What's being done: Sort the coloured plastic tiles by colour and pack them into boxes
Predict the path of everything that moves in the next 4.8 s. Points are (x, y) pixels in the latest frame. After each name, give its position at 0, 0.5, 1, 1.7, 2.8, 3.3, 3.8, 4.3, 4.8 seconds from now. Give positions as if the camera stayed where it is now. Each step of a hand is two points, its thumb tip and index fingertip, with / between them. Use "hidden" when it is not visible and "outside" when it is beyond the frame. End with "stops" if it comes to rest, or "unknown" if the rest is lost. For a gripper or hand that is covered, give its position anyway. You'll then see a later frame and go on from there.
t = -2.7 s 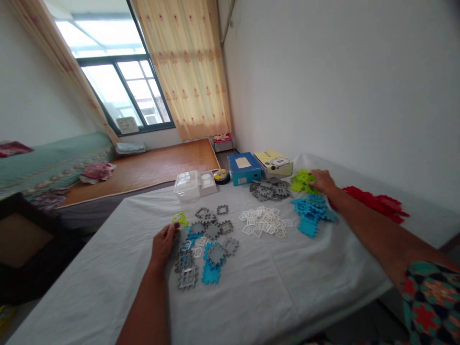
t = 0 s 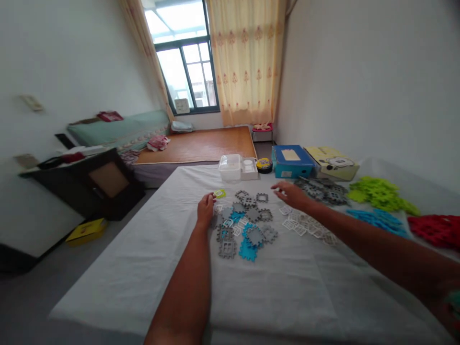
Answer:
lime green frame tile: (219, 194) (219, 195) (251, 189) (381, 175) hidden hidden hidden hidden hidden
grey lattice tile: (264, 215) (264, 215) (264, 215) (264, 215) (264, 215) (255, 211) (272, 200) (260, 203) (299, 181)
left hand: (212, 195)/(214, 193) (208, 195)/(208, 191) (208, 195)/(210, 192) (212, 196)/(213, 194) (215, 197)/(218, 196) (215, 198)/(218, 196) (215, 197)/(218, 195) (245, 208)/(246, 205) (235, 199)/(235, 195)
right hand: (277, 191)/(273, 189) (222, 199)/(217, 190) (252, 194)/(248, 183) (372, 172)/(378, 170) (302, 183)/(304, 178) (255, 220)/(254, 206) (279, 196)/(274, 200) (268, 201)/(264, 203) (299, 181)/(299, 180)

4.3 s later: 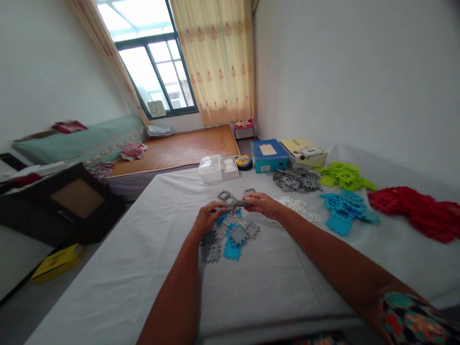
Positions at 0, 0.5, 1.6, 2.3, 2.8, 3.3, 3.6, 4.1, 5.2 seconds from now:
grey lattice tile: (239, 202) (276, 175) hidden hidden hidden hidden hidden hidden hidden
grey openwork tile: hidden (231, 204) (231, 204) (241, 197) hidden hidden hidden hidden hidden
grey solid square tile: (222, 210) (222, 210) (222, 210) (222, 210) (222, 210) (233, 209) (270, 180) (282, 173) hidden
left hand: (226, 209)/(227, 206) (215, 202)/(216, 198) (205, 202)/(208, 199) (203, 202)/(205, 199) stops
right hand: (246, 199)/(244, 201) (274, 175)/(275, 174) (270, 182)/(269, 174) (246, 206)/(244, 197) (260, 192)/(258, 183) (242, 214)/(237, 206) (269, 181)/(270, 180) (286, 172)/(286, 168) (252, 189)/(250, 183)

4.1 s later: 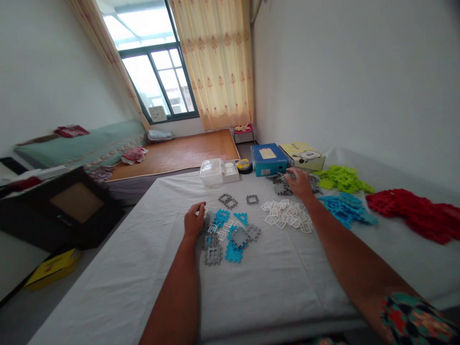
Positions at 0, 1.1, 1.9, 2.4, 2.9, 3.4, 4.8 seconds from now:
grey square frame tile: (226, 199) (226, 199) (233, 201) (270, 178) hidden hidden hidden
grey frame tile: (231, 203) (231, 203) (231, 203) (231, 203) (236, 209) (283, 172) hidden
right hand: (286, 175)/(285, 171) (253, 192)/(250, 186) (239, 205)/(237, 202) (265, 182)/(265, 174) (245, 212)/(236, 205) (280, 174)/(280, 168) (251, 230)/(241, 218)

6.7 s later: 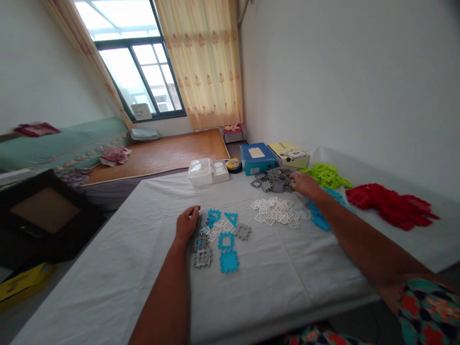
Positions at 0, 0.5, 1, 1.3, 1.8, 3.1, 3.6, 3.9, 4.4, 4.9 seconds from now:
blue triangle tile: (231, 218) (231, 218) (231, 217) (263, 205) (324, 195) hidden hidden hidden hidden hidden
blue square tile: (214, 217) (214, 217) (214, 217) (214, 217) (214, 217) (214, 217) (214, 222) (217, 220) (306, 195) hidden
right hand: (288, 186)/(288, 181) (270, 194)/(268, 190) (234, 224)/(231, 214) (267, 205)/(267, 202) (318, 197)/(316, 193) (317, 204)/(316, 192) (223, 228)/(209, 215) (226, 226)/(214, 213) (309, 203)/(304, 190) (239, 225)/(229, 213)

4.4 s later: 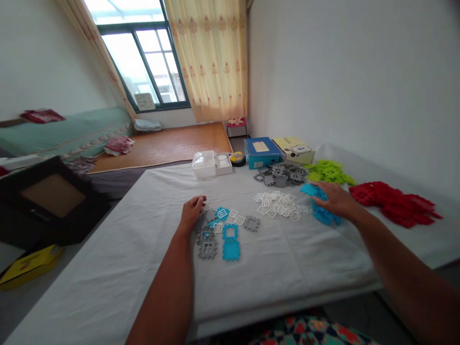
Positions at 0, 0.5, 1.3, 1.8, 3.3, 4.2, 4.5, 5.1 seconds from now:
small blue tile: (222, 214) (222, 214) (234, 201) (318, 190) hidden hidden hidden hidden
right hand: (311, 198)/(308, 185) (242, 215)/(232, 204) (242, 207)/(227, 196) (315, 194)/(316, 184) (265, 190)/(268, 195) (241, 222)/(237, 217) (240, 219)/(236, 216) (236, 215)/(229, 212)

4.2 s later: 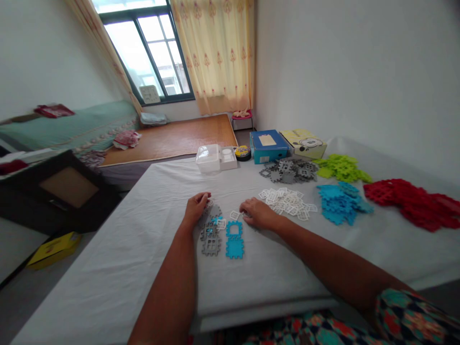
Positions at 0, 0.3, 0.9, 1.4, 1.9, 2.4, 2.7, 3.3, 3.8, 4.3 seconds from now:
small white window frame: (234, 216) (234, 216) (233, 214) (235, 214) (239, 205) hidden hidden hidden hidden hidden
light grey toothed tile: (255, 222) (255, 222) (255, 222) (255, 222) (255, 222) (256, 223) (256, 213) hidden hidden hidden
blue square frame tile: (234, 229) (234, 229) (234, 229) (234, 229) (234, 229) (234, 229) (234, 229) (233, 231) (251, 211) (344, 186)
right hand: (245, 218)/(242, 213) (245, 216)/(240, 212) (241, 212)/(233, 208) (238, 218)/(234, 216) (245, 207)/(240, 206) (262, 233)/(251, 220) (256, 213)/(258, 208) (237, 225)/(230, 217) (253, 209)/(253, 205) (334, 180)/(333, 179)

